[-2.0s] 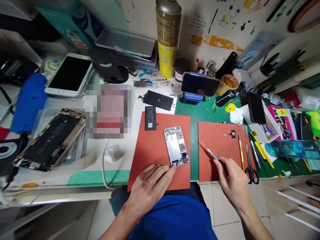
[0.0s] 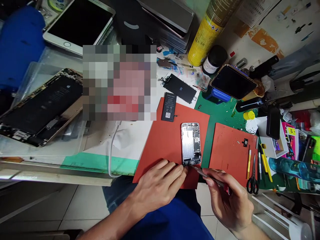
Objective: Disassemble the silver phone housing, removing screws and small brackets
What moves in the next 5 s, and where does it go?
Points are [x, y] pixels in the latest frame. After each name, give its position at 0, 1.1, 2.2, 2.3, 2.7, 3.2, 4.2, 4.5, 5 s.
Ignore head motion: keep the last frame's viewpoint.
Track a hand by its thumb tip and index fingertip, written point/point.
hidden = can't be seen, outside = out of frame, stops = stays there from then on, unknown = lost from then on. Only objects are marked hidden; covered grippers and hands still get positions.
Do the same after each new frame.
silver precision screwdriver with red cap: [210, 178] [205, 173] [197, 178] [197, 179] [197, 178] [197, 177] [202, 180] [251, 183] [225, 165]
left hand: [180, 173]/[187, 168] [178, 173]/[184, 173] [179, 174]/[184, 175] [180, 173]/[184, 174] [180, 174]/[182, 175] [178, 174]/[183, 175] [177, 174]/[184, 172] [175, 171]/[186, 167] [181, 170]/[191, 166]
right hand: [210, 180]/[218, 170] [199, 173]/[204, 169] [200, 181]/[194, 181] [198, 182]/[194, 181] [198, 181]/[195, 179] [198, 180]/[194, 179] [201, 178]/[196, 179] [248, 180]/[262, 186] [227, 171]/[227, 174]

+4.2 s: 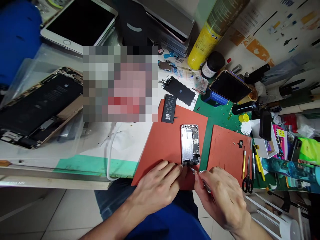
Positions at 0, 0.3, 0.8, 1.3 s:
silver precision screwdriver with red cap: [202, 181] [248, 182] [223, 165] [211, 144]
left hand: [178, 176]/[183, 173] [174, 172]/[185, 169] [181, 172]/[190, 167] [170, 188]/[166, 197]
right hand: [202, 178]/[197, 179] [245, 180]/[258, 185] [225, 171]/[225, 174] [212, 149]/[208, 148]

